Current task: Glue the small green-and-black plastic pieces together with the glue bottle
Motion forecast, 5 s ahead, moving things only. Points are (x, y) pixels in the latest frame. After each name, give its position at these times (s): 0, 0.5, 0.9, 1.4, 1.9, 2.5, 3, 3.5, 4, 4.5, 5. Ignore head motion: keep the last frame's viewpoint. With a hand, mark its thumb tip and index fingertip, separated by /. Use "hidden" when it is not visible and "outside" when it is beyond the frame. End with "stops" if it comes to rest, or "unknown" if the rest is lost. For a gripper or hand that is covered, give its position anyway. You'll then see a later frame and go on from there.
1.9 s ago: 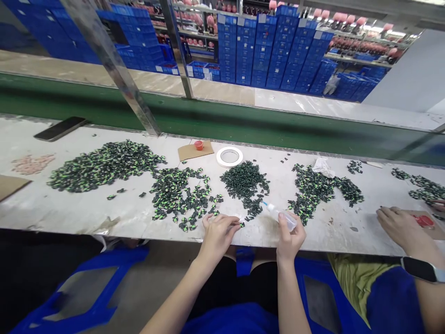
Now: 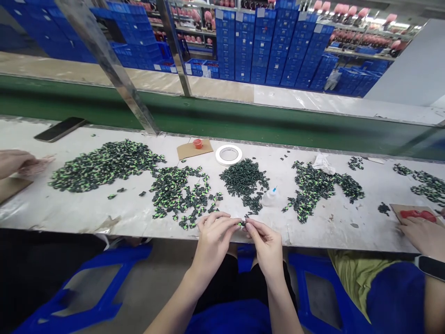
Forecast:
glue bottle with blue tip: (269, 198) (269, 198) (269, 198) (269, 198) (269, 198) (274, 201) (279, 220) (268, 223) stops
green-and-black plastic piece: (241, 224) (241, 224) (247, 227) (248, 233) (304, 210) hidden hidden hidden hidden hidden hidden
small dark green plastic piece: (245, 223) (243, 223) (248, 227) (250, 233) (305, 211) hidden hidden hidden hidden hidden hidden
left hand: (235, 223)/(243, 222) (236, 226)/(242, 223) (241, 230)/(247, 228) (243, 235)/(249, 233) (209, 212)/(213, 209) (220, 212)/(226, 215) (238, 229)/(242, 226) stops
right hand: (246, 225)/(243, 219) (244, 227)/(239, 223) (248, 232)/(250, 214) (248, 238)/(249, 225) (298, 209)/(300, 207) (269, 205)/(276, 199) (280, 215)/(279, 224) (267, 217)/(266, 227) stops

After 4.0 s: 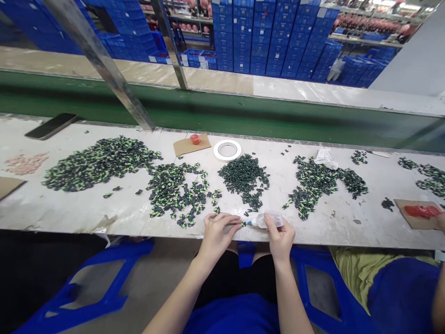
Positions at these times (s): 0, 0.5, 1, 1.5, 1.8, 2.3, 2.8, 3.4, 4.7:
glue bottle with blue tip: (268, 221) (270, 221) (268, 222) (268, 222) (281, 212) (275, 203) stops
green-and-black plastic piece: (243, 224) (244, 224) (244, 223) (244, 224) (244, 224) (238, 220) (225, 217) (232, 220) (245, 223)
small dark green plastic piece: hidden hidden hidden hidden hidden hidden (243, 215) (243, 220) (247, 224)
left hand: (240, 224)/(241, 222) (240, 225)/(241, 223) (240, 225)/(241, 223) (240, 225)/(241, 223) (240, 226)/(243, 222) (233, 220)/(238, 221) (221, 219)/(226, 219) (227, 220)/(233, 219) (240, 226)/(248, 219)
right hand: (266, 215)/(266, 226) (268, 214)/(267, 224) (266, 215)/(265, 225) (267, 215)/(268, 225) (278, 214)/(285, 213) (268, 209)/(293, 201) (240, 211)/(239, 216) (244, 218)/(242, 217) (249, 230)/(257, 213)

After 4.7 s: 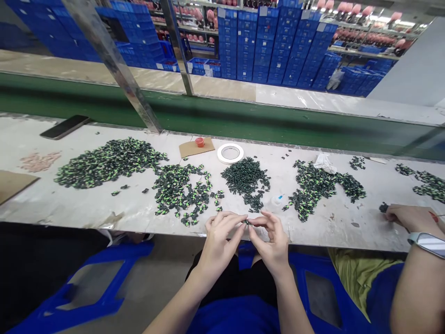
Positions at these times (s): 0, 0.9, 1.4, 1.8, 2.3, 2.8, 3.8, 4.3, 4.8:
glue bottle with blue tip: (275, 204) (275, 204) (274, 207) (277, 221) (264, 213) stops
left hand: (242, 224)/(250, 218) (231, 214)/(229, 201) (225, 197)/(228, 199) (236, 217)/(240, 215) stops
right hand: (250, 229)/(258, 212) (300, 215)/(300, 213) (267, 207)/(273, 201) (271, 224)/(274, 217) (264, 207)/(262, 216) stops

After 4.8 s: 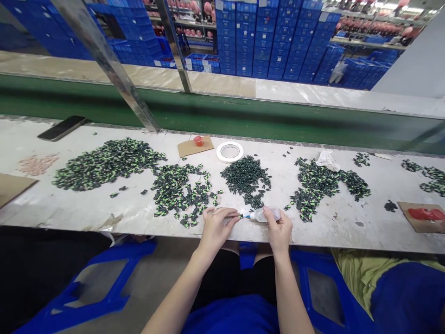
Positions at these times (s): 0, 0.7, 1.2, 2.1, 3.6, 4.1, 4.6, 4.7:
glue bottle with blue tip: (264, 214) (274, 198) stops
green-and-black plastic piece: (241, 216) (241, 217) (237, 217) (243, 220) (268, 227) (256, 238) hidden hidden
small dark green plastic piece: hidden hidden hidden (248, 220) (269, 228) (258, 239) hidden hidden
left hand: (238, 217)/(239, 215) (239, 219)/(241, 217) (233, 218)/(237, 218) (237, 220)/(243, 220) (263, 231)/(269, 227) (251, 240)/(258, 239) (222, 190)/(230, 190) (221, 191)/(230, 192)
right hand: (265, 208)/(264, 218) (269, 201)/(287, 195) (252, 208)/(244, 212) (250, 221)/(250, 214) (270, 232)/(270, 220) (255, 242)/(256, 232) (313, 206)/(320, 202) (294, 206)/(306, 202)

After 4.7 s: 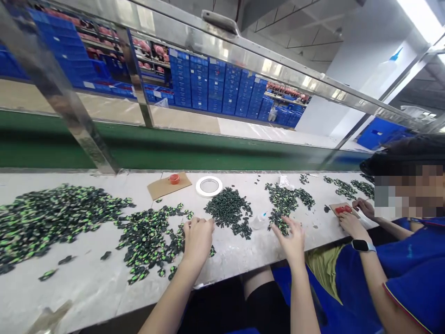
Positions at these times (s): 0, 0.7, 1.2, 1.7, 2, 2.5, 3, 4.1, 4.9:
glue bottle with blue tip: (259, 222) (263, 226) (269, 229) (256, 233) (254, 234) (253, 234) (254, 234) (261, 215) (262, 217)
left hand: (207, 226)/(215, 225) (227, 230)/(232, 234) (228, 245)/(230, 241) (226, 243)/(229, 240) (227, 243)/(229, 241) (226, 242)/(229, 242) (227, 242)/(229, 243) (230, 244)/(231, 241) (232, 247)/(234, 244)
right hand: (273, 224)/(279, 218) (254, 227)/(256, 221) (263, 232)/(265, 230) (255, 229)/(252, 235) (253, 228)/(251, 235) (252, 229)/(250, 235) (253, 229)/(250, 235) (254, 219)/(265, 215) (246, 236)/(243, 239)

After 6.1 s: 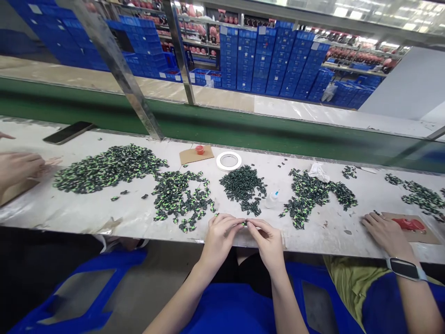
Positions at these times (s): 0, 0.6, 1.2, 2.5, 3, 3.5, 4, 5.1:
glue bottle with blue tip: (273, 200) (273, 200) (273, 200) (278, 218) (266, 217) (263, 217) (265, 218) (280, 207)
green-and-black plastic piece: (245, 223) (250, 226) (252, 232) hidden hidden hidden hidden hidden
small dark green plastic piece: (247, 223) (251, 225) (254, 232) hidden hidden hidden hidden hidden
left hand: (240, 223)/(246, 221) (248, 230)/(253, 226) (248, 235)/(254, 233) (238, 222)/(244, 225) (238, 222)/(239, 213) (238, 222)/(240, 219) stops
right hand: (248, 224)/(243, 221) (253, 231)/(249, 226) (252, 235)/(255, 225) (278, 220)/(279, 219) (268, 213)/(266, 221) (265, 212)/(264, 221) (266, 212)/(267, 223) (276, 213)/(285, 213)

